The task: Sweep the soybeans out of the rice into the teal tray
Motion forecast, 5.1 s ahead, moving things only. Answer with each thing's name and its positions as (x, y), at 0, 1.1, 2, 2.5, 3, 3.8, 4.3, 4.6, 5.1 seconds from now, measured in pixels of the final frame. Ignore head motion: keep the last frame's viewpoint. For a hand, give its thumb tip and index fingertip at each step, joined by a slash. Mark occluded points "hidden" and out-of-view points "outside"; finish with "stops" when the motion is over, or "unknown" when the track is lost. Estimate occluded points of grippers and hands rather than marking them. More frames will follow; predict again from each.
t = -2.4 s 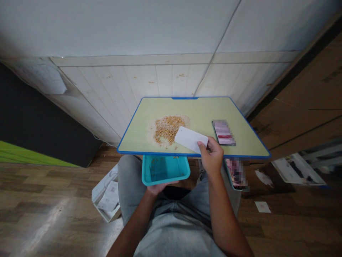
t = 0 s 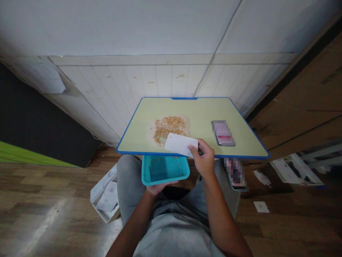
flat white rectangular scraper: (182, 145) (187, 133) (192, 139) (187, 143) (189, 141) (193, 141) (181, 147) (186, 143) (182, 143)
right hand: (189, 145)/(188, 144) (195, 135)/(193, 135) (200, 140)/(200, 140) (195, 143)/(194, 143) (197, 143)/(197, 143) (201, 142)/(200, 142) (190, 147)/(189, 147) (194, 144)/(193, 144) (190, 144)/(189, 144)

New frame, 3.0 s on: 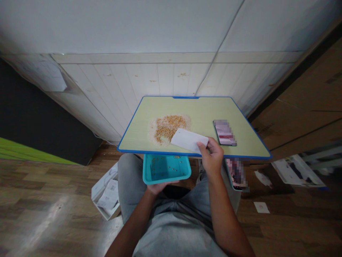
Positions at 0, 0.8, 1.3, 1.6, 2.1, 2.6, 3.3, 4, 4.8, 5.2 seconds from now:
flat white rectangular scraper: (190, 141) (194, 141) (182, 146) (187, 142) (183, 143) (186, 140) (186, 139) (190, 138) (193, 133) (191, 138)
right hand: (198, 142)/(198, 142) (202, 142)/(201, 142) (190, 146)/(190, 147) (194, 144)/(194, 144) (190, 144)/(190, 144) (193, 142)/(192, 142) (194, 140)/(193, 140) (196, 140)/(196, 139) (200, 136)/(199, 135) (199, 140)/(198, 139)

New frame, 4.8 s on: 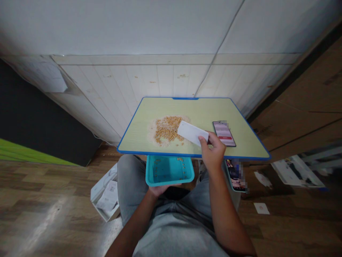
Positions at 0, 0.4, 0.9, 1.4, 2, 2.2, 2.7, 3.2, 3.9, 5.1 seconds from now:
teal plastic tray: (169, 171) (169, 171) (169, 171) (169, 170) (167, 169) (161, 168) (149, 167) (165, 168) (172, 171) (171, 171)
flat white rectangular scraper: (193, 133) (192, 138) (192, 139) (190, 141) (179, 146) (167, 141) (145, 146) (184, 133) (178, 138) (170, 138)
left hand: (152, 165)/(167, 161) (152, 164)/(167, 160) (152, 164)/(167, 160) (152, 164)/(168, 160) (150, 164)/(166, 159) (144, 165)/(159, 159) (136, 165)/(151, 156) (147, 165)/(162, 160) (155, 164)/(172, 161) (155, 164)/(171, 160)
right hand: (200, 136)/(199, 136) (199, 140)/(198, 139) (200, 141)/(199, 140) (198, 142)/(196, 141) (186, 145)/(185, 145) (174, 142)/(173, 142) (153, 144)/(150, 143) (192, 136)/(191, 135) (185, 141)/(184, 140) (176, 143)/(176, 146)

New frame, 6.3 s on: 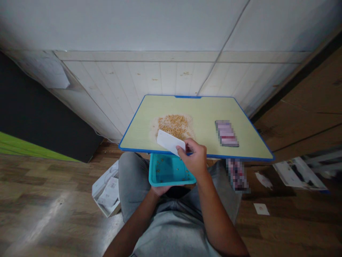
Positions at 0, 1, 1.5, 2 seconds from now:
flat white rectangular scraper: (172, 143) (171, 135) (167, 134) (173, 136)
right hand: (178, 147)/(182, 152) (176, 140)/(178, 144) (174, 139)/(177, 143) (179, 140)/(182, 145)

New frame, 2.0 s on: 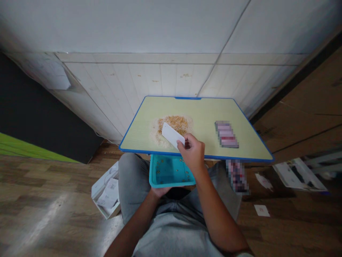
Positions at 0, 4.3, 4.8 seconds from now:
flat white rectangular scraper: (173, 136) (190, 143) (187, 148)
right hand: (178, 141)/(182, 146) (198, 144)/(198, 146) (196, 147)/(197, 150)

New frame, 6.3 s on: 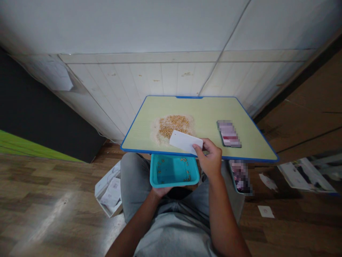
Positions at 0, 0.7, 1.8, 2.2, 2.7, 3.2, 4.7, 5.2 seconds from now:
flat white rectangular scraper: (186, 143) (187, 142) (190, 139) (190, 139) (192, 139) (195, 134) (191, 136) (192, 137)
right hand: (194, 145)/(194, 146) (195, 144)/(195, 145) (198, 142)/(198, 142) (197, 142)/(197, 143) (199, 142)/(199, 143) (202, 138)/(201, 138) (199, 140)/(198, 139) (198, 140)/(199, 139)

